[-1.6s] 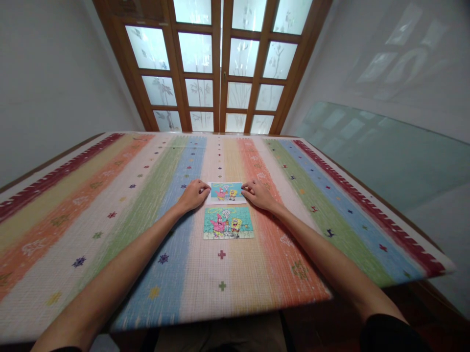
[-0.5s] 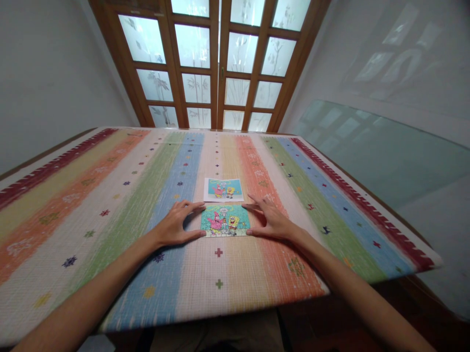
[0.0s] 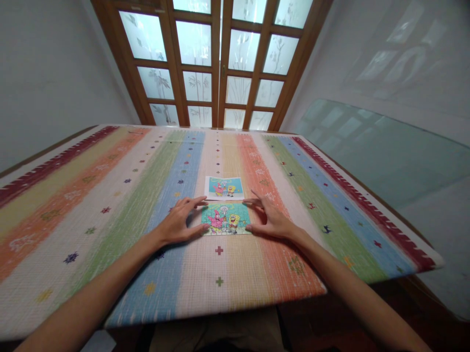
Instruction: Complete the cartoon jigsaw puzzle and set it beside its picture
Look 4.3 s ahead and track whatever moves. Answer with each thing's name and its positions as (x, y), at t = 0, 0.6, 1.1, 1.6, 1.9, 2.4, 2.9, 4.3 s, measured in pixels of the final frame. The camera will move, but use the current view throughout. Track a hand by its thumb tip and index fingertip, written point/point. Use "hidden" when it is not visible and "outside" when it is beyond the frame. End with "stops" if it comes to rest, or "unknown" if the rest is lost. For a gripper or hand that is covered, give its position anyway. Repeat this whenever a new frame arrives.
right hand: (247, 228)/(248, 192) (249, 226)/(245, 201) (252, 224)/(243, 211) (250, 221)/(243, 212) (249, 221)/(239, 213) (246, 227)/(241, 207) stops

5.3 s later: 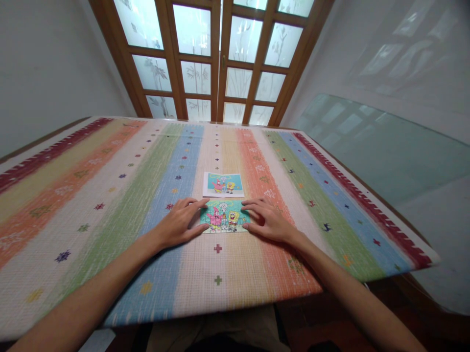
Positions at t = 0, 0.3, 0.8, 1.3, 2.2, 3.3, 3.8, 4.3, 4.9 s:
cartoon jigsaw puzzle: (225, 216) (225, 216) (225, 215) (248, 218) (275, 188) stops
left hand: (206, 225)/(210, 200) (207, 224)/(210, 204) (205, 220)/(211, 213) (203, 219)/(209, 209) (204, 220)/(209, 207) (207, 232)/(217, 212) (208, 238)/(219, 212) stops
right hand: (244, 224)/(241, 214) (243, 223)/(240, 216) (210, 247)/(208, 222) (233, 247)/(229, 225) (265, 205)/(259, 191) (232, 239)/(225, 214) stops

